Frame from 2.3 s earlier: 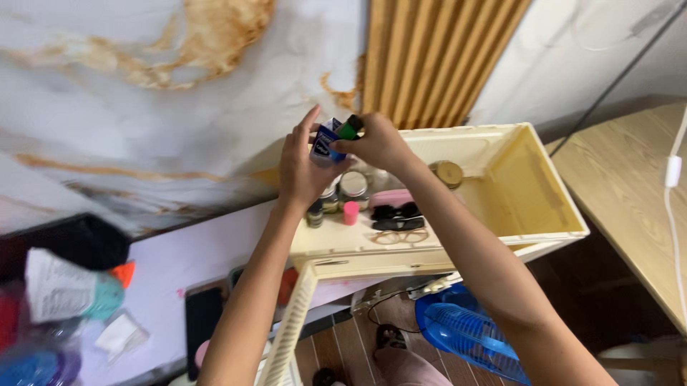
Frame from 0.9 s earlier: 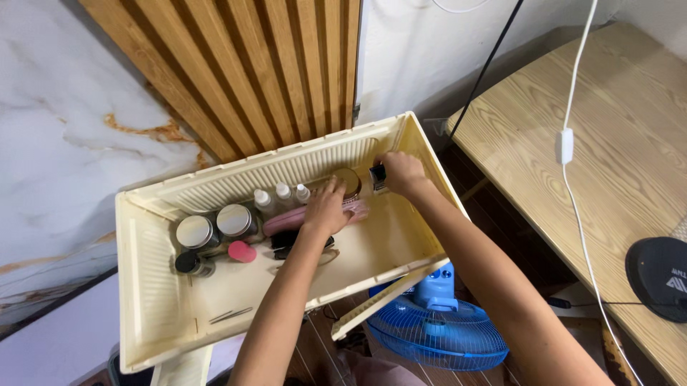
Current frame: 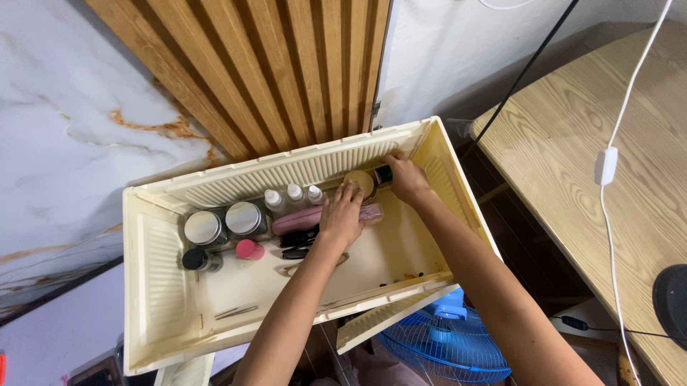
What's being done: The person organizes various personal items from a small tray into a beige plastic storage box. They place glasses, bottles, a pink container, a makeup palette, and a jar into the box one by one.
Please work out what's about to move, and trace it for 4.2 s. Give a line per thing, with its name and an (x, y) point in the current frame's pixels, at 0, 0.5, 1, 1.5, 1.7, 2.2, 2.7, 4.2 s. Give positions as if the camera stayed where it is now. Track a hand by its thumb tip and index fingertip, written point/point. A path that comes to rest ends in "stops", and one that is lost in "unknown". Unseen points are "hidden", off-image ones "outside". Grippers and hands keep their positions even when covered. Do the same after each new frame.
small blue carton with green tube: (382, 175) (387, 175) (395, 178) (404, 182) stops
left hand: (361, 224)/(360, 189) (356, 228)/(347, 189) (304, 235)/(300, 210) (134, 249)/(133, 239) (55, 282)/(54, 270) (16, 369)/(16, 359) (64, 374)/(69, 365) outside
right hand: (396, 180)/(384, 161) (397, 184)/(392, 158) (354, 196)/(353, 169) (168, 262)/(162, 237) (83, 315)/(71, 295) outside/(11, 383) outside/(142, 374) outside

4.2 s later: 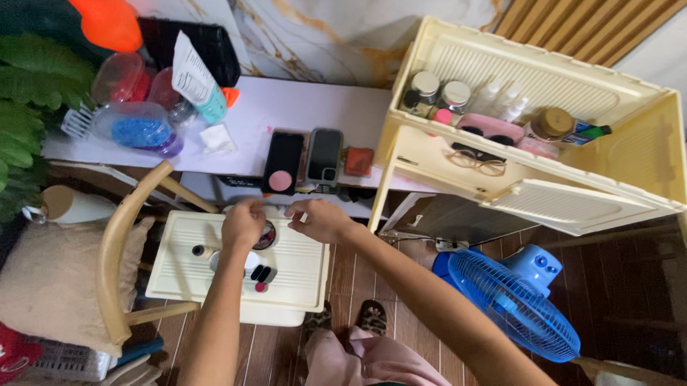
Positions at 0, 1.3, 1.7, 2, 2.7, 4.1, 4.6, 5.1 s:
smoky glass cup holding small items: (264, 235) (271, 234) (265, 230) (253, 224) (237, 219) (572, 143) (664, 135) (633, 134)
left hand: (261, 210)/(260, 201) (262, 226)/(264, 226) (257, 218)/(259, 220) (241, 210)/(247, 214) (241, 250)/(233, 199) (521, 173)/(518, 109) (559, 154)/(565, 121) (545, 132)/(547, 121)
right hand: (293, 225)/(290, 216) (285, 242)/(292, 228) (279, 239)/(284, 226) (274, 229)/(276, 216) (268, 197)/(261, 191) (544, 123)/(530, 122) (633, 129)/(618, 128) (588, 164)/(588, 151)

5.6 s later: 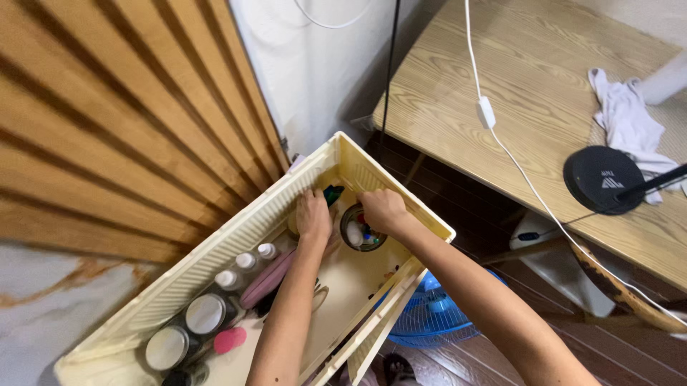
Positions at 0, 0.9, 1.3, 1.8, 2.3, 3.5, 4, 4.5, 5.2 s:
small blue carton with green tube: (332, 194) (299, 191) (277, 215) (310, 216) (342, 220) (344, 224) (357, 236) stops
smoky glass cup holding small items: (363, 227) (333, 210) (334, 195) stops
left hand: (320, 204)/(317, 189) (307, 201)/(286, 186) (289, 220)/(269, 206) (321, 227)/(302, 210) (347, 234)/(335, 212) (344, 237)/(325, 217) (312, 235)/(301, 233) (264, 304)/(259, 301) outside
right hand: (369, 210)/(365, 205) (348, 209)/(354, 204) (343, 198)/(340, 193) (340, 200)/(338, 205) (354, 207)/(350, 209) (352, 210)/(349, 198) (359, 201)/(359, 175) (346, 221)/(326, 204) outside

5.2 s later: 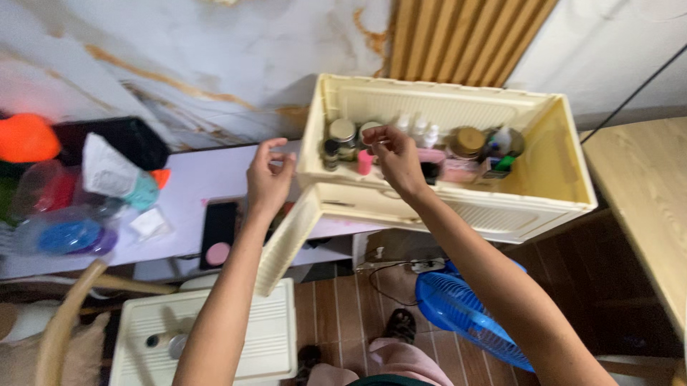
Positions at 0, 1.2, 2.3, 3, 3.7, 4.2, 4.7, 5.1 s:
pair of black and teal cosmetic cases: hidden (207, 334) (247, 328) (248, 310) (194, 277) (190, 221) (287, 184) (387, 168)
left hand: (292, 156)/(285, 142) (195, 314)/(195, 311) (247, 331)/(245, 333) (239, 308)/(240, 304) (183, 274)/(187, 263) (160, 203)/(164, 193) (266, 174)/(274, 159) (377, 162)/(371, 158)
right hand: (376, 144)/(366, 138) (219, 305)/(215, 301) (250, 330)/(252, 321) (249, 325)/(253, 287) (172, 302)/(193, 267) (169, 247)/(191, 231) (268, 206)/(282, 191) (369, 192)/(383, 171)

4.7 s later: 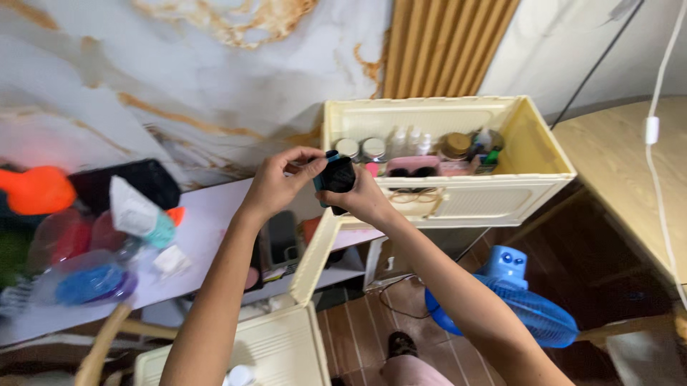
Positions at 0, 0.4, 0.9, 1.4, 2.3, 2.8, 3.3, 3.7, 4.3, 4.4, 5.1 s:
pair of black and teal cosmetic cases: (336, 175) (414, 158) (438, 143) (434, 149) (450, 181) (447, 184) (446, 179) stops
left hand: (323, 165)/(324, 156) (403, 154)/(395, 154) (426, 143)/(424, 140) (425, 149)/(427, 148) (445, 182)/(445, 181) (446, 182)/(443, 177) (447, 175)/(442, 170) (442, 158)/(435, 158) (425, 132)/(415, 141) (423, 132)/(412, 142) (289, 186)/(285, 194)
right hand: (320, 198)/(328, 186) (399, 181)/(406, 164) (425, 164)/(430, 145) (447, 151)/(444, 133) (456, 191)/(448, 185) (454, 196)/(448, 188) (455, 188)/(449, 180) (468, 172)/(462, 164) (477, 158)/(473, 148) (473, 154)/(469, 145) (359, 196)/(353, 191)

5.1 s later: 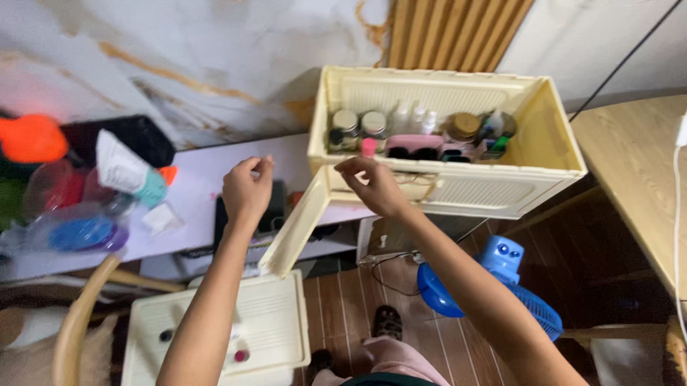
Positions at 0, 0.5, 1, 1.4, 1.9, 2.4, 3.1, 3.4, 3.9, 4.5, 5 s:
black phone-shaped case with pink circle: (221, 220) (221, 220) (221, 220) (239, 220) (249, 221) (275, 207) stops
brown eyeshadow palette: hidden hidden hidden hidden (231, 213) (231, 213) (239, 209) (239, 214) (240, 218) (211, 200) (220, 167)
left hand: (270, 160)/(267, 168) (192, 233)/(195, 239) (199, 244)/(202, 244) (231, 243)/(214, 238) (236, 247)/(233, 243) (257, 230)/(256, 222) (233, 226)/(222, 224) (234, 237)/(210, 241) (228, 238)/(211, 245) (199, 223)/(195, 224) (186, 190)/(178, 180)
right hand: (344, 176)/(338, 169) (242, 256)/(234, 245) (257, 265)/(257, 248) (261, 245)/(268, 235) (263, 232)/(270, 226) (290, 218)/(295, 215) (258, 201)/(261, 185) (249, 206)/(249, 193) (245, 201)/(244, 188) (219, 168)/(220, 163) (253, 136)/(253, 127)

